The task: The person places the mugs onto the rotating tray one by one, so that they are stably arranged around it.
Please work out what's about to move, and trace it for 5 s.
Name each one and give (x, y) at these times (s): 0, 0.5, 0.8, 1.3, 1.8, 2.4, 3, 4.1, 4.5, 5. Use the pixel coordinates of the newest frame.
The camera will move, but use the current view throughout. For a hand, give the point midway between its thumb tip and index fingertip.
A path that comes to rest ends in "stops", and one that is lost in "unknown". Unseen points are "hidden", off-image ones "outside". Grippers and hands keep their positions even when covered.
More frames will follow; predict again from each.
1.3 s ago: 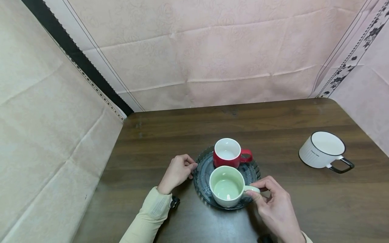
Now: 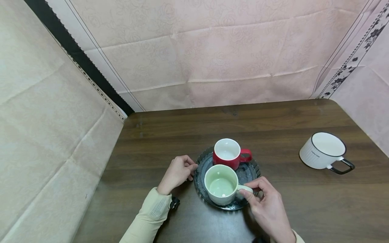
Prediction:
light green mug: (221, 184) (219, 184) (218, 183) (217, 181) (215, 180) (214, 178) (213, 178) (211, 176) stops
right hand: (240, 190) (237, 190) (235, 188) (234, 188) (233, 186) (232, 185) (230, 185) (228, 184) stops

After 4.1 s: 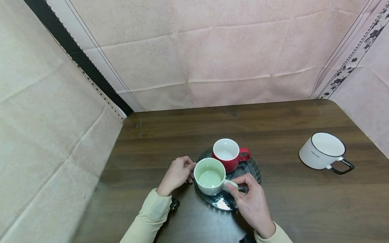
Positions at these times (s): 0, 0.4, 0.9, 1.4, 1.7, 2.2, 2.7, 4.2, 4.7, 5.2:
right hand: (227, 185) (226, 184) (226, 184) (226, 183) (226, 183) (225, 183) (250, 175) (358, 164) (349, 163) (344, 160)

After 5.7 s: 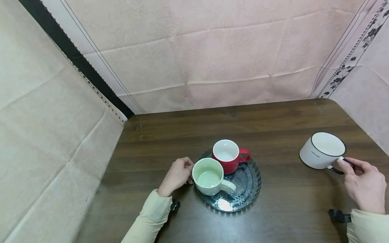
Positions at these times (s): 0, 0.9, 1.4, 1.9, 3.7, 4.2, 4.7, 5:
white mug with black rim and handle: (323, 151) (323, 151) (323, 151) (321, 153) (308, 157) (304, 159) (297, 161) (294, 162)
right hand: (343, 160) (346, 162) (347, 162) (346, 163) (336, 164) (333, 165) (326, 167) (322, 168)

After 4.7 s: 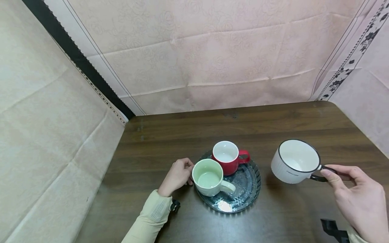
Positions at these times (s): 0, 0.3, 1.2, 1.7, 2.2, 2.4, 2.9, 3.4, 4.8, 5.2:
white mug with black rim and handle: (295, 161) (292, 163) (280, 165) (269, 167) (261, 168) (257, 169) (251, 170) (250, 172) (241, 177) (241, 178)
right hand: (325, 168) (320, 169) (307, 171) (294, 171) (284, 171) (281, 171) (273, 172) (271, 171) (260, 175) (260, 174)

